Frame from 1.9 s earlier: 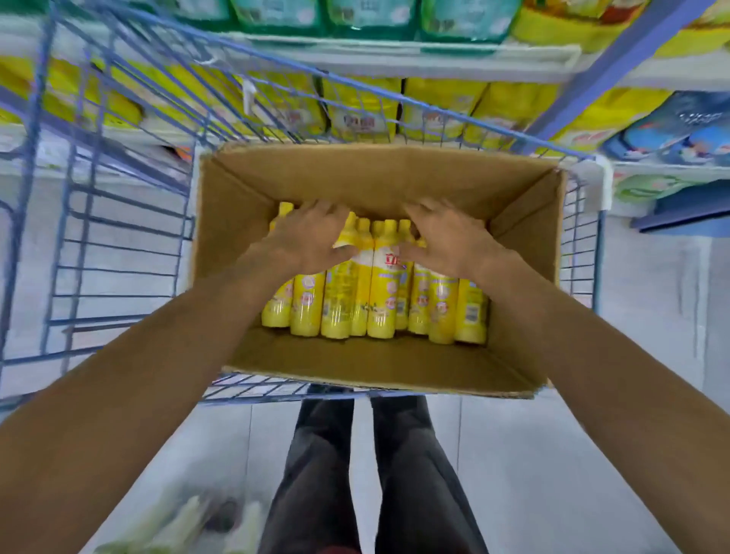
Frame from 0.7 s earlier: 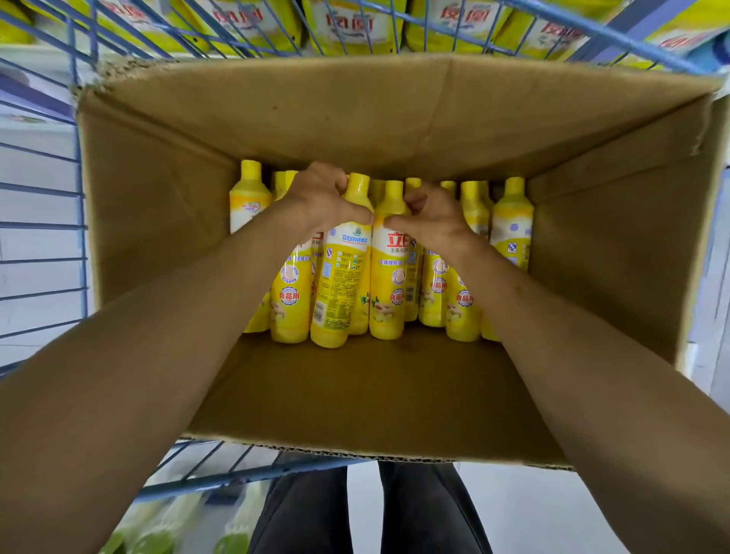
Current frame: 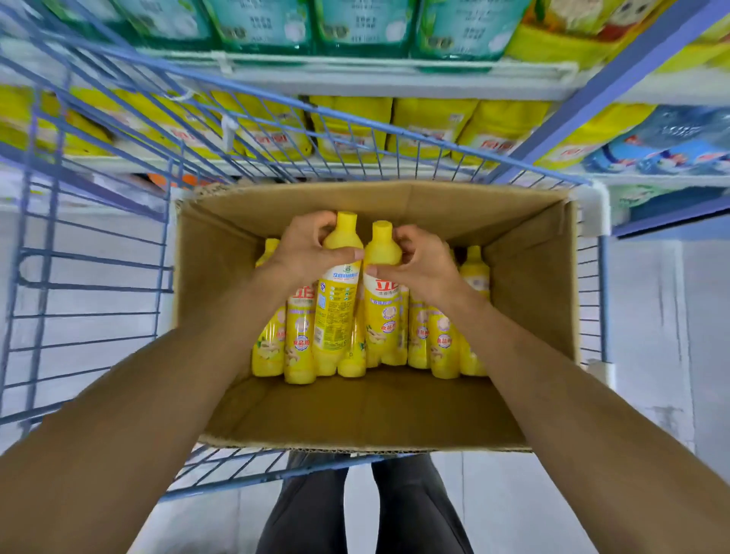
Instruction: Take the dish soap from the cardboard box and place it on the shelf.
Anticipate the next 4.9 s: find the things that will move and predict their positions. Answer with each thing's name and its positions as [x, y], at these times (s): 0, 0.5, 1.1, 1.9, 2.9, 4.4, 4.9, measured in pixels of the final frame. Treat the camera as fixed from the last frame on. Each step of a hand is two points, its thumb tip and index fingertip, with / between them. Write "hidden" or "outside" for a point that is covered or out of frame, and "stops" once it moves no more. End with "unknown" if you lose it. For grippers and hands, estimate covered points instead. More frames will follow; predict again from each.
yellow dish soap bottle: [338, 295] [306, 35] hidden hidden hidden hidden hidden
yellow dish soap bottle: [382, 295] [465, 12] hidden hidden hidden hidden hidden
left hand: [363, 257]/[347, 238] outside unknown
right hand: [367, 268]/[386, 236] outside unknown

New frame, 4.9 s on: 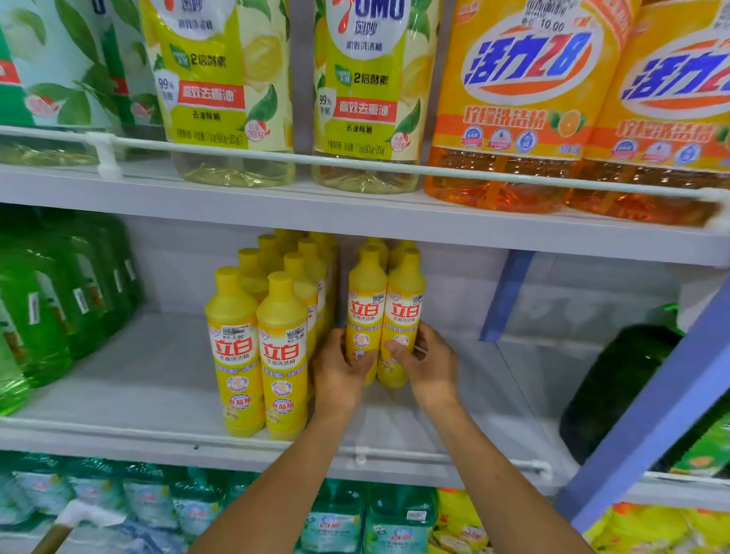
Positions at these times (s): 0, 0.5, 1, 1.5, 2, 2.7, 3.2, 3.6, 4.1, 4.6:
yellow dish soap bottle: [365, 314] [367, 305] stops
yellow dish soap bottle: [400, 319] [402, 310] [402, 303] [403, 302] stops
left hand: [379, 347]/[357, 335] [380, 341]/[358, 326] [385, 331]/[362, 319] [383, 334]/[361, 320] [383, 338]/[364, 326] [344, 524]/[328, 427] outside outside outside outside
right hand: [387, 344]/[401, 326] [389, 335]/[407, 318] [391, 326]/[407, 312] [391, 325]/[407, 311] [399, 330]/[413, 316] [349, 502]/[386, 415] outside outside outside outside

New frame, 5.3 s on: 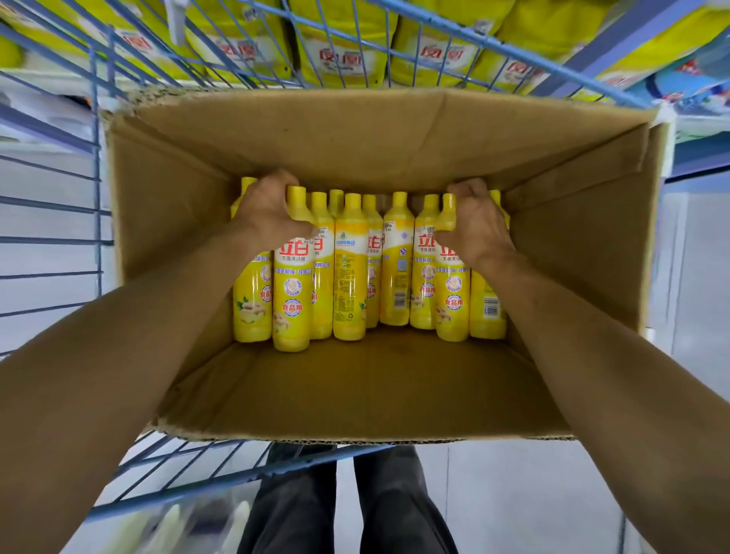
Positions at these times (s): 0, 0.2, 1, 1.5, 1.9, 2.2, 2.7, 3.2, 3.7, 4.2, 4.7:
yellow dish soap bottle: [293, 272] [291, 275] [294, 295] [276, 250] hidden hidden hidden hidden hidden hidden hidden
yellow dish soap bottle: [452, 271] [450, 275] [446, 298] [487, 262] hidden hidden hidden hidden hidden hidden hidden
left hand: [316, 234]/[296, 191] [316, 238]/[296, 198] [325, 265]/[300, 242] [356, 197]/[324, 119] unknown
right hand: [437, 239]/[452, 193] [434, 242]/[458, 205] [421, 264]/[445, 256] [451, 196]/[487, 164] unknown

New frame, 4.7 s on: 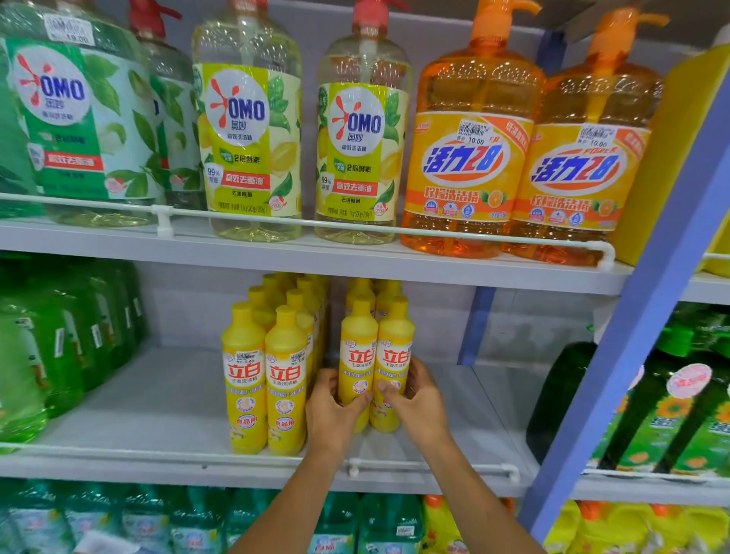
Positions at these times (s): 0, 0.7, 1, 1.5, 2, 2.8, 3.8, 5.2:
yellow dish soap bottle: [357, 363] [357, 351] [357, 348] [358, 344] [358, 343] [359, 317] stops
yellow dish soap bottle: [391, 366] [389, 354] [389, 350] [389, 347] [389, 347] [391, 322] stops
left hand: [373, 393]/[349, 376] [367, 386]/[353, 373] [367, 383]/[353, 368] [367, 382]/[352, 368] [369, 381]/[354, 367] [365, 456]/[352, 404] outside outside
right hand: [379, 384]/[396, 359] [378, 379]/[394, 362] [375, 374]/[393, 357] [375, 372]/[394, 356] [374, 373]/[391, 359] [378, 434]/[397, 398] outside outside

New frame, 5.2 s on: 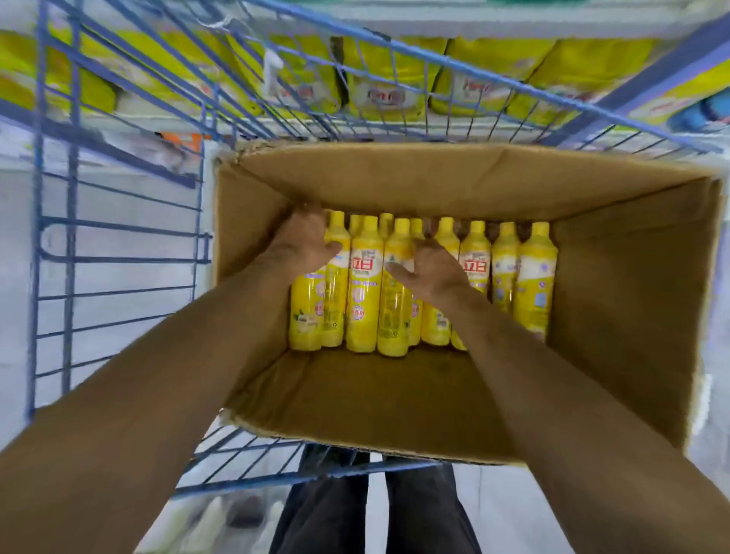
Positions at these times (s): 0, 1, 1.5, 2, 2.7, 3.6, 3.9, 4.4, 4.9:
yellow dish soap bottle: [307, 290] [321, 295] [332, 304] hidden hidden hidden hidden hidden hidden
yellow dish soap bottle: [396, 288] [390, 292] [435, 271] hidden hidden hidden hidden hidden hidden
left hand: [339, 242]/[315, 215] [367, 263]/[346, 237] [384, 233]/[376, 150] unknown
right hand: [392, 263]/[416, 255] [375, 280]/[390, 254] [417, 252]/[463, 161] unknown

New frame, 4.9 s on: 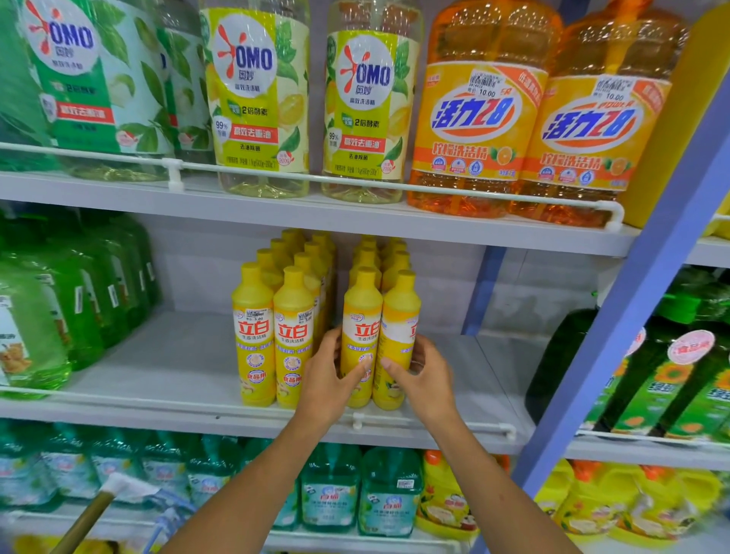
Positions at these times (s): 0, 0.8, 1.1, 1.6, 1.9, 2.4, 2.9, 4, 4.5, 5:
yellow dish soap bottle: [359, 339] [358, 333] [361, 328] [363, 325] [363, 325] [360, 325] [364, 324] [364, 324] hidden hidden
yellow dish soap bottle: [396, 342] [395, 339] [396, 333] [398, 329] [398, 329] [394, 328] [395, 326] [395, 326] hidden hidden
left hand: [372, 362]/[348, 329] [369, 369]/[345, 337] [369, 364]/[346, 338] [368, 360]/[349, 335] [369, 360]/[349, 336] [368, 359]/[348, 339] [355, 437]/[341, 396] outside outside outside
right hand: [381, 361]/[401, 338] [373, 382]/[392, 354] [370, 373]/[397, 354] [371, 364]/[399, 351] [370, 364]/[398, 350] [379, 363]/[399, 354] [377, 429]/[392, 386] outside outside outside

